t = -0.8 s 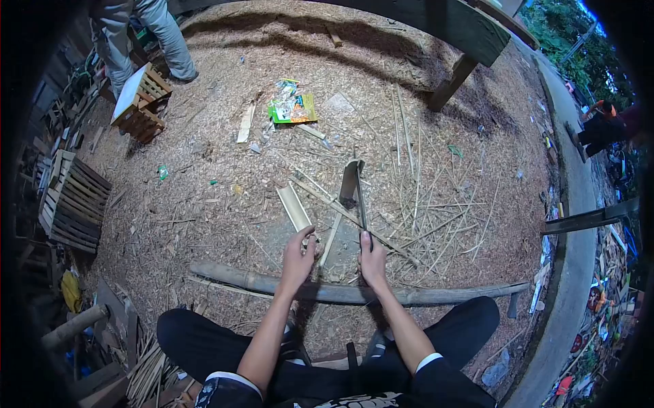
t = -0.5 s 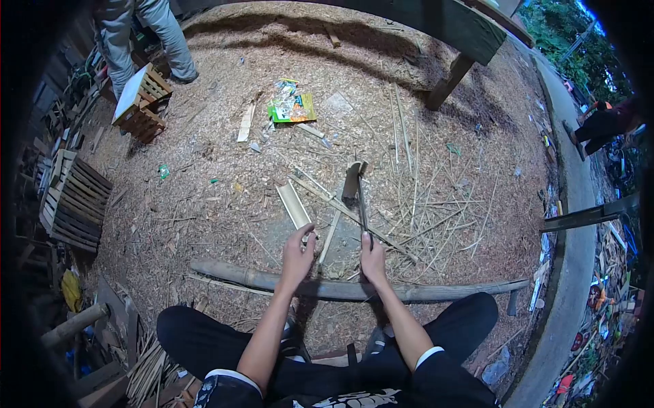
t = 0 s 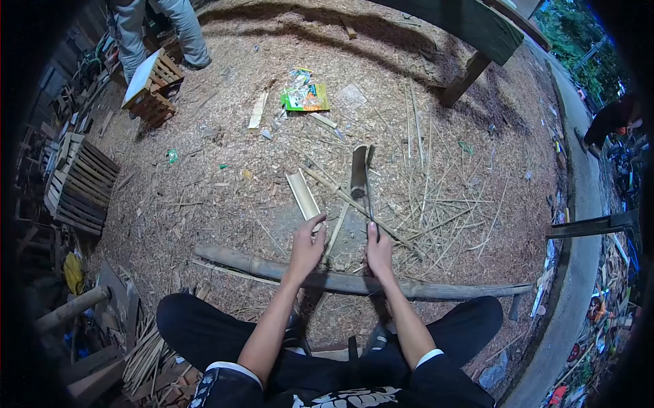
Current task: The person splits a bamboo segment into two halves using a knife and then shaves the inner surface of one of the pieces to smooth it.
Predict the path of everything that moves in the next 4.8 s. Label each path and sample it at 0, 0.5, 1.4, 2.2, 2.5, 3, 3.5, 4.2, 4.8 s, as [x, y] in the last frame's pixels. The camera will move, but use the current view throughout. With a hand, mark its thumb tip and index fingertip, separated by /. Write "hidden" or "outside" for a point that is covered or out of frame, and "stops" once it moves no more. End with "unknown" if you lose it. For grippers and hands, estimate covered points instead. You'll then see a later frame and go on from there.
long knife with black handle: [370, 194] [373, 192] [367, 207] [362, 204] [358, 207] [358, 224] [378, 210] [366, 229] [367, 244]
wide split bamboo piece: [359, 170] [365, 154] [349, 156] [346, 161] [345, 168] [346, 187] [346, 187] [349, 214] [330, 233]
left hand: [324, 225]/[323, 213] [320, 224]/[319, 213] [323, 224]/[322, 213] [321, 227]/[320, 215] [319, 225]/[318, 213] [337, 231]/[335, 221] [346, 213]/[338, 209] [340, 265]/[338, 259] [345, 279]/[347, 271]
right hand: [371, 222]/[367, 233] [371, 223]/[370, 229] [373, 232]/[371, 243] [366, 221]/[369, 235] [365, 230]/[368, 246] [370, 254]/[372, 268] [377, 237]/[381, 238] [355, 260]/[360, 253] [358, 280]/[359, 273]

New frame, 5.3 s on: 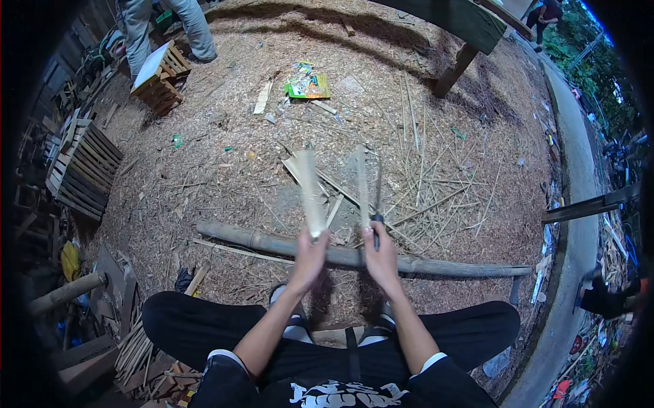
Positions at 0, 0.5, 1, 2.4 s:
long knife with black handle: [378, 199] [370, 201] [366, 195] [398, 188]
wide split bamboo piece: [311, 194] [303, 187] [329, 190] [361, 208]
narrow bamboo strip: [363, 189] [343, 219] [344, 233] hidden
left hand: [327, 228]/[322, 224] [318, 220]/[314, 215] [335, 230]/[333, 217] [359, 252]/[353, 228]
right hand: [364, 227]/[366, 223] [356, 233]/[364, 233] [350, 240]/[354, 235] [368, 231]/[373, 222]

